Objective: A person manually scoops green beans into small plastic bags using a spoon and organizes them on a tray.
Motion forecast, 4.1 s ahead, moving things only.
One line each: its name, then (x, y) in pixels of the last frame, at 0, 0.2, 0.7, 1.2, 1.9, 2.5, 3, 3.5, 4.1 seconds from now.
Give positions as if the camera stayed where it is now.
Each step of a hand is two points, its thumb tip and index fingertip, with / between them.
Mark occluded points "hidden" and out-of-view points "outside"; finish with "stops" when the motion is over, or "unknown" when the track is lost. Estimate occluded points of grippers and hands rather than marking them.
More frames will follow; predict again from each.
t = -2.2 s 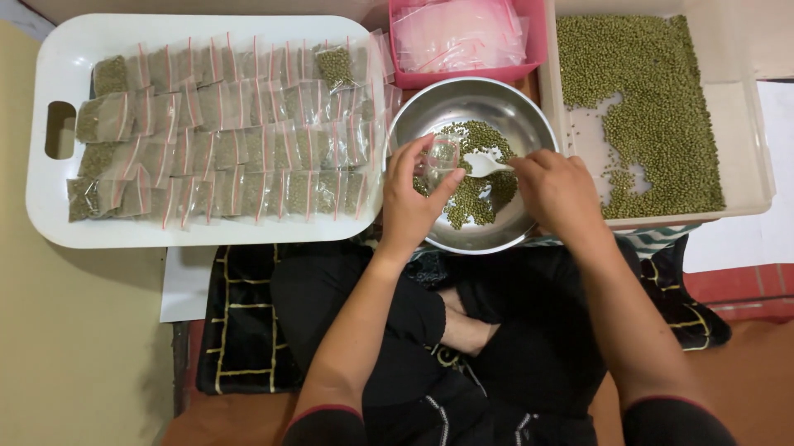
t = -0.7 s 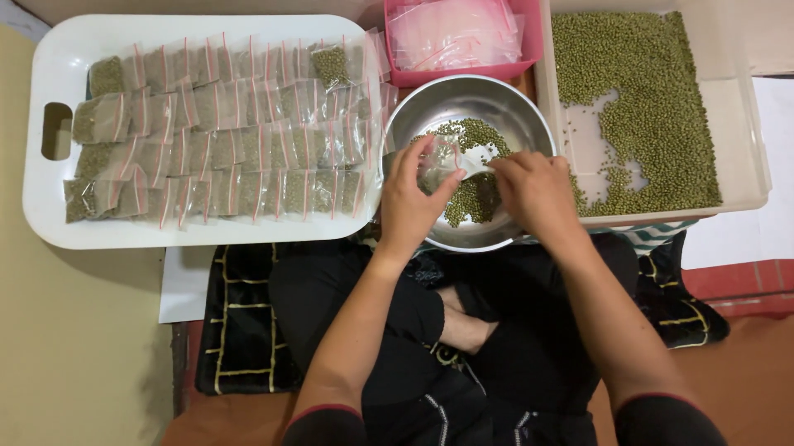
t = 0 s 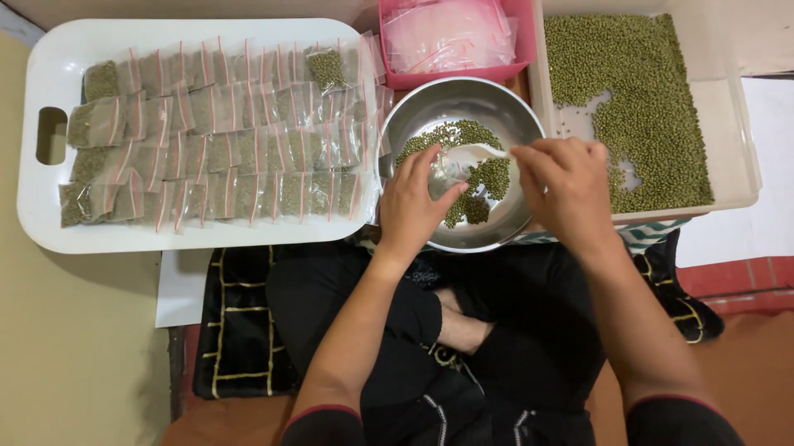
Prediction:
white plastic spoon: (489, 151) (512, 140) (471, 178) (507, 151) (476, 183) (501, 170) (516, 149) (465, 198) (513, 159)
small zip bag of beans: (445, 172) (441, 167) (427, 160) (446, 173) (431, 161) (443, 168) (445, 173) (436, 161) (445, 169)
left hand: (465, 189)/(437, 147) (465, 178)/(432, 140) (454, 166)/(419, 134) (466, 188)/(439, 148) (458, 172)/(422, 136) (467, 179)/(434, 141) (467, 185)/(438, 145) (463, 175)/(429, 137) (464, 183)/(434, 143)
right hand: (524, 159)/(512, 150) (537, 144)/(524, 137) (490, 186)/(481, 177) (536, 160)/(527, 148) (498, 195)/(488, 186) (527, 177)/(523, 169) (542, 158)/(530, 149) (485, 206)/(478, 200) (540, 168)/(534, 158)

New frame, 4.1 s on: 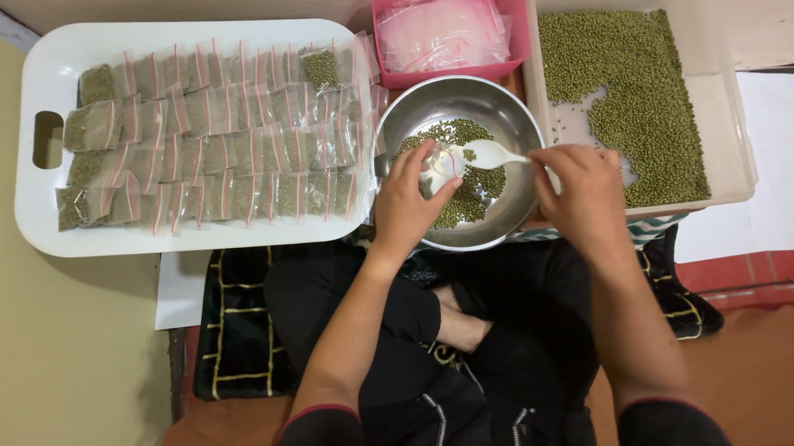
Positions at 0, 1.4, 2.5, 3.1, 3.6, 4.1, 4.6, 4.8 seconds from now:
white plastic spoon: (509, 156) (498, 178) (467, 187) (505, 142) (509, 170) (482, 210) (509, 169) (494, 158)
small zip bag of beans: (442, 167) (439, 169) (428, 158) (442, 171) (442, 166) (441, 165) (442, 169) (443, 173)
right hand: (536, 166)/(530, 155) (521, 186)/(517, 179) (481, 190)/(475, 183) (530, 147)/(521, 138) (532, 176)/(529, 168) (497, 215)/(495, 207) (535, 178)/(530, 169) (523, 164)/(516, 160)

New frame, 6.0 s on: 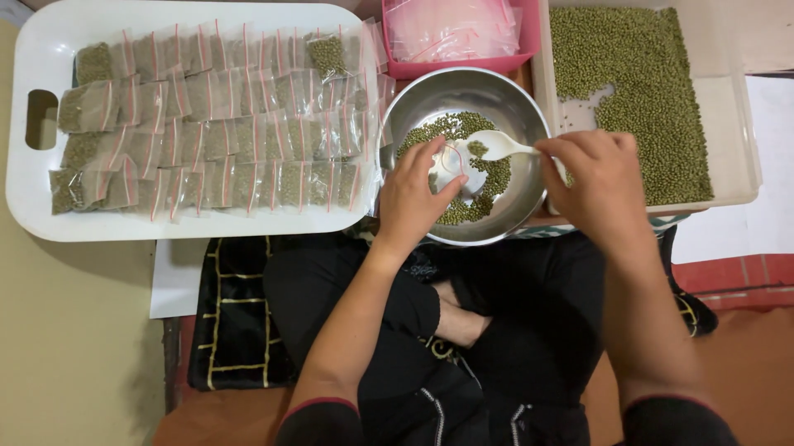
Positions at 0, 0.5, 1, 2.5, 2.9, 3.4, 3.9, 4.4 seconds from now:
white plastic spoon: (515, 147) (490, 162) (481, 195) (478, 203) (528, 156) (509, 148) (471, 207) (518, 153)
small zip bag of beans: (447, 165) (434, 157) (434, 154) (435, 150) (451, 168) (436, 158) (434, 154) (450, 166)
left hand: (465, 180)/(441, 136) (457, 167)/(433, 128) (456, 166)/(431, 129) (459, 166)/(425, 125) (466, 185)/(449, 138) (459, 168)/(434, 130) (459, 167)/(428, 127) (463, 183)/(444, 139)
right hand: (544, 156)/(538, 147) (517, 172)/(509, 165) (505, 203)/(498, 193) (502, 213)/(499, 201) (559, 172)/(558, 155) (542, 161)/(529, 149) (499, 213)/(490, 204) (550, 165)/(543, 150)

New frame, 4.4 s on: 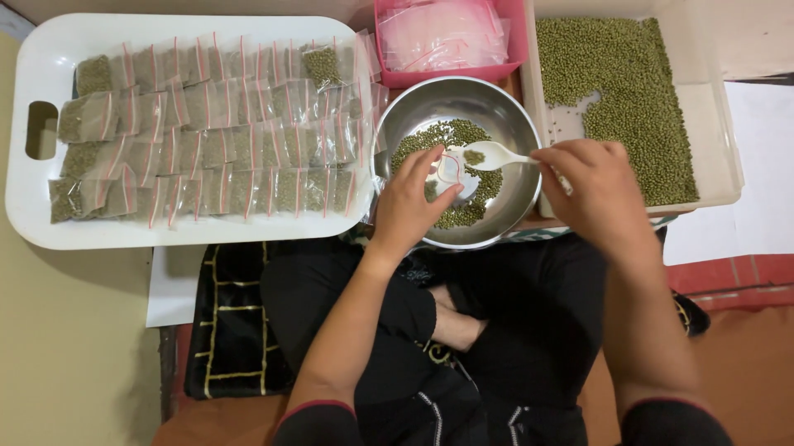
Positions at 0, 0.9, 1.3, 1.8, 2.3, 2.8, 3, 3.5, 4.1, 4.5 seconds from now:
white plastic spoon: (511, 157) (474, 198) (500, 205) stops
small zip bag of beans: (445, 171) (444, 184) (485, 213) (531, 357) outside outside outside (424, 352) (452, 307) (471, 278)
left hand: (459, 188)/(439, 145) (469, 193)/(429, 167) (489, 241)/(483, 204) (539, 368)/(529, 340) outside outside/(512, 440) (499, 420)/(493, 409) (412, 349)/(411, 338) (428, 298)/(432, 287) (462, 298)/(440, 264)
right hand: (543, 168)/(535, 153) (472, 214)/(472, 185) (490, 227)/(489, 222) (532, 345)/(534, 343) outside outside (536, 437)/(537, 432) (442, 339)/(434, 330) (474, 298)/(465, 292) (489, 276)/(480, 265)

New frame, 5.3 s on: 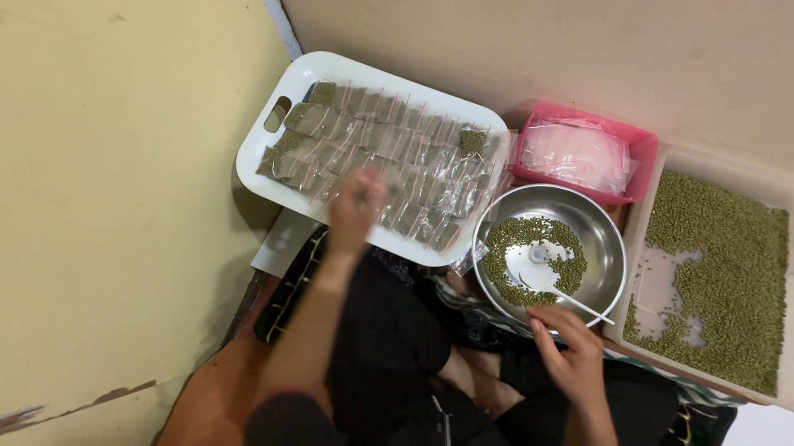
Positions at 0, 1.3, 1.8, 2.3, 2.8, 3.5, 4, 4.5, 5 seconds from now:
small zip bag of beans: (370, 181) hidden (317, 101) (320, 102) (337, 107) stops
small empty zip bag: hidden hidden hidden hidden hidden (544, 250) (534, 289) (541, 304) (549, 310)
left hand: (382, 188)/(381, 196) (502, 189)/(499, 171) (345, 119)/(333, 113) (367, 117)/(350, 94) (569, 174)/(568, 157) (555, 250)/(553, 247) (546, 311)/(538, 302) (555, 318)/(547, 308) (563, 337)/(554, 313)
right hand: (532, 326)/(530, 310) (553, 319)/(553, 306) (558, 337)/(558, 326) (562, 333)/(560, 323) (553, 346)/(552, 336) (570, 323)/(571, 313) (551, 315)/(552, 304) (541, 319)/(545, 303) (564, 318)/(562, 312)

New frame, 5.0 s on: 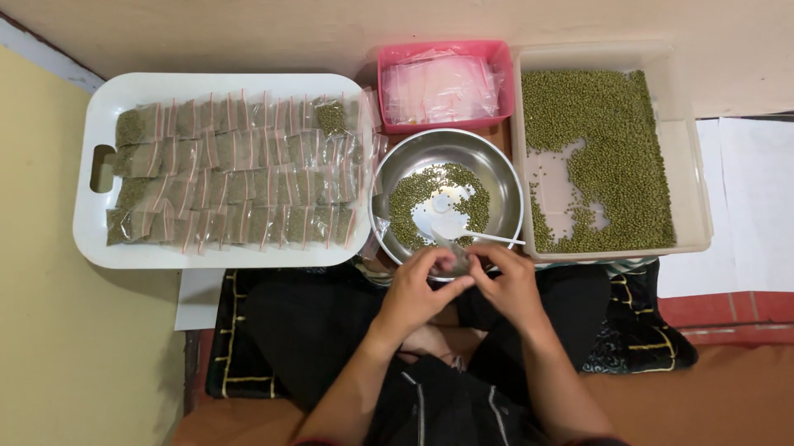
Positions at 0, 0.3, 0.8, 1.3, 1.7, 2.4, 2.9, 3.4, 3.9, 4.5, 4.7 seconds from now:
white plastic spoon: (475, 234) (475, 234) (475, 234) (460, 233) (660, 145) (685, 178) (600, 204) (566, 224) (582, 211) (584, 203) (541, 201)
small empty zip bag: (452, 258) (458, 266) (450, 271) (391, 275) (388, 273) (396, 274) (397, 275) (398, 276) (399, 277) stops
left hand: (470, 281)/(455, 261) (470, 282)/(464, 240) (466, 284)/(459, 247) (409, 286)/(397, 251) (406, 289)/(393, 252) (413, 291)/(400, 253) (415, 293)/(396, 252) (417, 298)/(399, 254) stops
right hand: (470, 258)/(465, 254) (472, 271)/(473, 264) (465, 283)/(461, 260) (481, 241)/(477, 233) (671, 172)/(671, 161) (690, 219)/(703, 203) (624, 209)/(619, 209) (591, 229)/(575, 218) (612, 220)/(598, 207) (615, 210)/(604, 202) (572, 206)/(557, 195)

